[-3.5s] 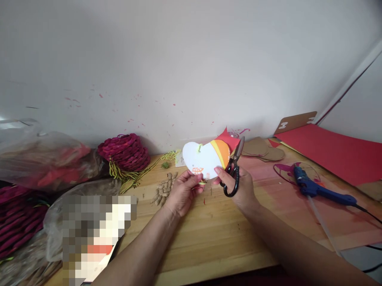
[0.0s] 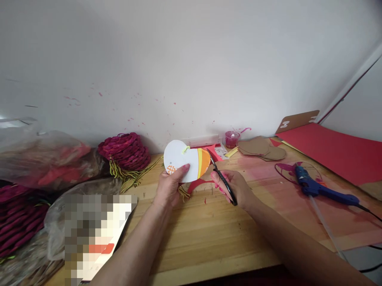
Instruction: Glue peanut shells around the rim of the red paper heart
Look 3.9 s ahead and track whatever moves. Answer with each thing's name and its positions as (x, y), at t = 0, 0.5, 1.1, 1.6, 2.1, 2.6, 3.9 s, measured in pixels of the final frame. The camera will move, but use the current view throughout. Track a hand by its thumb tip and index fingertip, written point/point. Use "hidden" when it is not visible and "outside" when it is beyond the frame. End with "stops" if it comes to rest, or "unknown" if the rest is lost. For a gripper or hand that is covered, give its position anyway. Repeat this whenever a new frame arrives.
red paper heart with tassel: (187, 161) (186, 163) (181, 161) (178, 161) (180, 163) stops
black scissors: (222, 179) (221, 179) (219, 180) (218, 182) (219, 183) stops
red paper scraps: (210, 154) (209, 155) (206, 158) (203, 160) (205, 164) (205, 166) (203, 182)
left hand: (191, 166)/(184, 160) (187, 162)/(182, 158) (183, 161)/(177, 156) (180, 160)/(175, 155) (183, 163)/(177, 159) (182, 163)/(177, 158) (181, 167)/(177, 162)
right hand: (210, 175)/(219, 186) (209, 177)/(218, 189) (208, 179)/(218, 190) (205, 182)/(219, 193) (206, 183)/(218, 192) (205, 182)/(220, 192) (205, 188)/(220, 194)

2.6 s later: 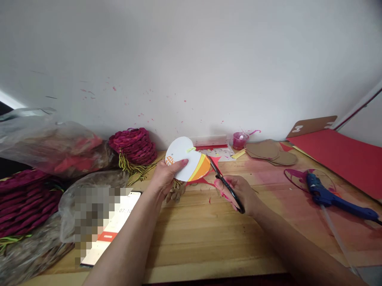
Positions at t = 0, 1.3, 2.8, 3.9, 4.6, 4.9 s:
black scissors: (225, 184) (224, 186) (227, 180) (228, 177) (228, 172) (227, 171)
red paper scraps: (213, 165) (211, 182) stops
left hand: (189, 161)/(184, 155) (189, 164)/(184, 159) (196, 161)/(189, 156) (195, 161)/(189, 155) (195, 160)/(190, 155) (197, 161)/(192, 155)
right hand: (212, 182)/(226, 193) (211, 187)/(225, 195) (215, 178)/(223, 191) (216, 175)/(226, 188) (215, 175)/(224, 182) (216, 175)/(222, 180)

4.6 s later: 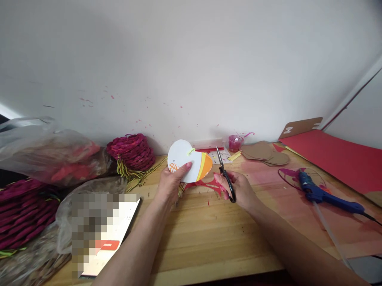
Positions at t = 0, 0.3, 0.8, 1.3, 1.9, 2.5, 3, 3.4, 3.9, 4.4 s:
red paper heart with tassel: (189, 163) (190, 161) (210, 179) (212, 168) (212, 165) (212, 176) (181, 154) (182, 156) stops
black scissors: (225, 174) (223, 173) (231, 174) (235, 169) (239, 172) (248, 166) (217, 178) stops
left hand: (193, 163)/(187, 159) (195, 165)/(190, 159) (200, 179)/(210, 172) (204, 173)/(203, 165) (193, 172)/(193, 163) (211, 186)/(210, 200) (183, 159)/(193, 159) (185, 160)/(191, 160) (186, 160)/(191, 162) (188, 161)/(192, 163)
right hand: (213, 177)/(222, 184) (213, 177)/(220, 182) (219, 178)/(216, 177) (219, 179)/(220, 168) (219, 179)/(229, 169) (225, 169)/(230, 165) (213, 184)/(220, 184) (215, 183)/(219, 183) (215, 184)/(220, 184) (216, 186)/(220, 186)

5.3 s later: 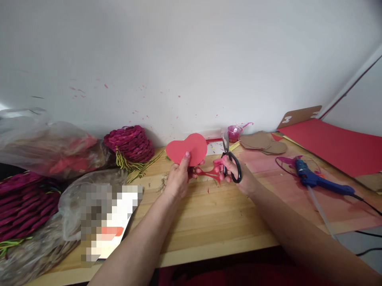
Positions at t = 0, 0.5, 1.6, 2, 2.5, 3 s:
red paper heart with tassel: (187, 150) (242, 141) (265, 200) stops
black scissors: (230, 159) (265, 155) (307, 196) (311, 196) stops
red paper scraps: (210, 172) (209, 175) (222, 178) (214, 177) (212, 171) (205, 163)
left hand: (192, 151)/(198, 157) (199, 167)/(201, 163) (218, 190)/(225, 185) (214, 193)/(209, 177) (203, 183)/(206, 185) (196, 166)/(198, 168)
right hand: (223, 155)/(218, 165) (250, 149)/(251, 152) (283, 191)/(289, 203) (284, 192)/(298, 206) (285, 193)/(296, 208) (284, 192)/(291, 200)

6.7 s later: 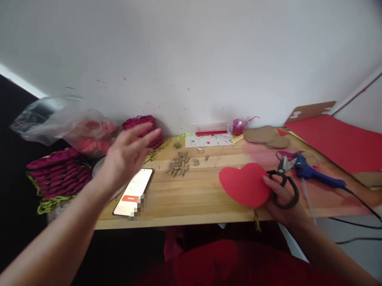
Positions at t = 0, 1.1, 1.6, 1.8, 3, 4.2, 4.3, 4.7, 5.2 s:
red paper heart with tassel: hidden (226, 197) (225, 199) (228, 196) (229, 185) stops
black scissors: hidden (268, 197) (245, 214) (244, 212) (270, 204) (262, 199) (265, 199) (262, 200) (266, 199)
left hand: (153, 147)/(159, 135) (220, 194)/(211, 183) (231, 192)/(228, 178) (232, 180)/(229, 173) (249, 166)/(247, 168) (54, 99)/(52, 104) (73, 106)/(68, 110) (183, 174)/(186, 174) (227, 202)/(230, 202)

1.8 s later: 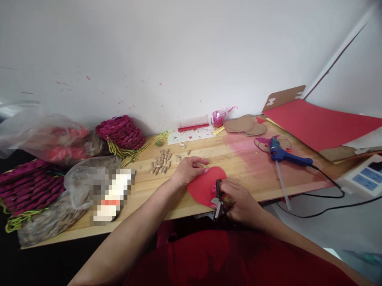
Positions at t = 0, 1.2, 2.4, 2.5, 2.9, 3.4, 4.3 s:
red paper heart with tassel: (207, 186) (208, 176) stops
black scissors: (218, 199) (241, 188) (233, 184) (236, 184) (233, 186) (236, 184) (245, 130)
left hand: (210, 171)/(208, 165) (228, 155)/(227, 157) outside (21, 112)/(17, 117) (157, 171)/(161, 170) (203, 192)/(207, 191) (205, 167)/(207, 167)
right hand: (217, 201)/(222, 200) (224, 192)/(227, 188) (220, 190)/(225, 187) (221, 189)/(225, 186) (220, 189)/(223, 187) (220, 194)/(223, 186) (244, 133)/(251, 134)

